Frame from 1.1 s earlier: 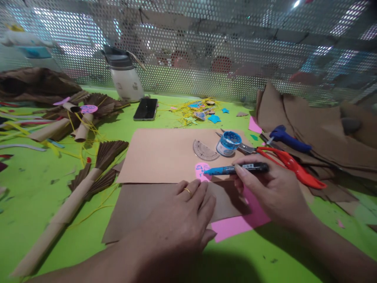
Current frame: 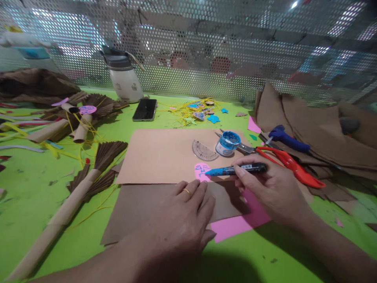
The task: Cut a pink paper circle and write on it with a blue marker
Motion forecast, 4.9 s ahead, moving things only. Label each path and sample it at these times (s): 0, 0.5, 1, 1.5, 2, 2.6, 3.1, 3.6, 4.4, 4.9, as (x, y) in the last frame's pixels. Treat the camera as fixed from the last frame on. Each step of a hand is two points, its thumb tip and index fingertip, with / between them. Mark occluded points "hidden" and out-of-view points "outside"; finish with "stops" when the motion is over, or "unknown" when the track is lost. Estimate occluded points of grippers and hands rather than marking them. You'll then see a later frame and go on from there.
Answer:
blue marker with black barrel: (236, 170) (239, 169) (240, 168) (238, 170) (237, 171) (240, 170) (239, 172) (238, 176) (236, 188) (240, 184)
right hand: (235, 168)/(233, 170) (237, 166)/(237, 168) (238, 166)/(238, 166) (236, 168)/(236, 166) (234, 171)/(233, 170) (240, 171)/(238, 168) (240, 175)/(236, 173) (236, 179)/(232, 175) (233, 197)/(230, 194) (237, 189)/(233, 184)

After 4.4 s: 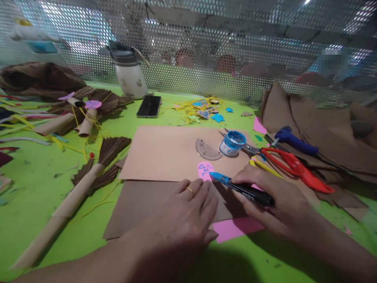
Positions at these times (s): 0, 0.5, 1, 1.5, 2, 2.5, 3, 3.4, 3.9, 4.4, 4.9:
blue marker with black barrel: (241, 189) (245, 184) (244, 182) (237, 180) (237, 179) (239, 177) (244, 175) (238, 176) (238, 175) (244, 173) (240, 173)
right hand: (237, 197)/(234, 194) (241, 190)/(238, 184) (239, 187)/(236, 182) (234, 183)/(231, 181) (235, 182)/(233, 180) (237, 179)/(235, 177) (242, 177)/(239, 175) (237, 177)/(235, 175) (236, 177)/(234, 175) (242, 173)/(241, 173) (236, 174)/(234, 173)

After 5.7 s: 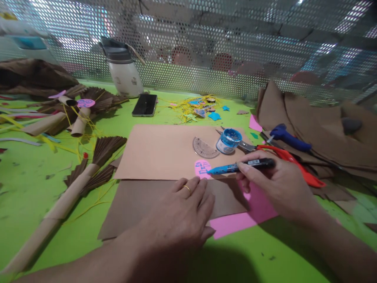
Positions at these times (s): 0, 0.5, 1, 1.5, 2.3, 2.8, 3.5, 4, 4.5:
blue marker with black barrel: (241, 167) (239, 167) (239, 167) (242, 165) (242, 166) (241, 168) (241, 166) (233, 170) (232, 169)
right hand: (238, 164)/(239, 169) (236, 163)/(238, 169) (235, 163)/(237, 170) (239, 161)/(241, 167) (236, 162)/(238, 167) (237, 163)/(239, 169) (237, 161)/(239, 167) (228, 166)/(229, 169) (227, 167)/(228, 170)

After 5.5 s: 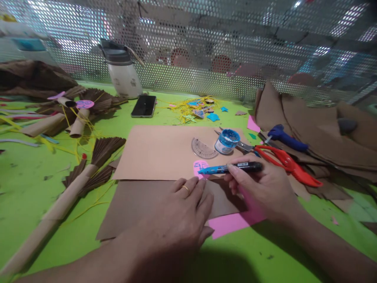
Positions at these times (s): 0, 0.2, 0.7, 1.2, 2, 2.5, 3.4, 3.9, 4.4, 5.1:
blue marker with black barrel: (230, 168) (229, 168) (231, 168) (237, 167) (232, 167) (237, 166) stops
right hand: (227, 164)/(227, 169) (225, 165)/(227, 169) (226, 164)/(229, 169) (232, 160)/(235, 169) (228, 162)/(231, 169) (232, 160)/(235, 168) stops

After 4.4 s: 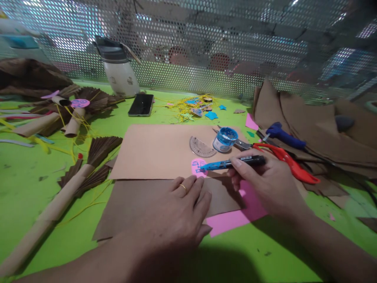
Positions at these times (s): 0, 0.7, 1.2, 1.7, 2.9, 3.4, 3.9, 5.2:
blue marker with black barrel: (233, 164) (234, 165) (237, 163) (230, 166) (247, 156) (242, 157) (250, 157) (244, 159)
left hand: (208, 222)/(207, 193) (209, 223)/(207, 193) (208, 223)/(207, 193) (208, 224)/(208, 194) (210, 223)/(207, 195) (212, 225)/(208, 198) (214, 228)/(208, 197) (208, 219)/(197, 212)
right hand: (230, 159)/(232, 167) (228, 159)/(231, 167) (233, 156)/(235, 164) (225, 161)/(228, 168) (247, 150)/(246, 159) (241, 152)/(239, 154) (251, 150)/(247, 153) (247, 150)/(245, 155)

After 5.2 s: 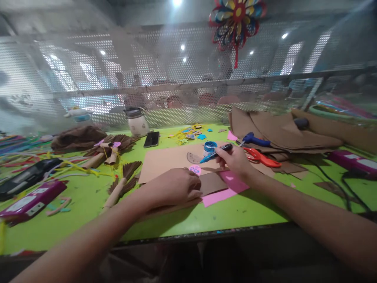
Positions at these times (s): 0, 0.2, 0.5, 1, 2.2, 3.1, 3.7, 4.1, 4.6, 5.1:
blue marker with black barrel: (216, 154) (212, 150) (208, 149) (212, 152) (214, 151) (225, 134) (221, 139) (220, 140) (223, 137) (225, 136)
left hand: (201, 194)/(195, 194) (199, 193)/(196, 193) (203, 198)/(199, 194) (209, 205)/(201, 190) (208, 202)/(203, 189) (206, 201)/(203, 191) (206, 203)/(201, 193) stops
right hand: (214, 147)/(218, 153) (207, 143)/(215, 153) (203, 142)/(209, 151) (208, 147)/(212, 150) (211, 146)/(214, 150) (222, 133)/(224, 133) (219, 134)/(222, 138) (217, 136)/(220, 138) (221, 133)/(223, 135) (223, 132)/(225, 134)

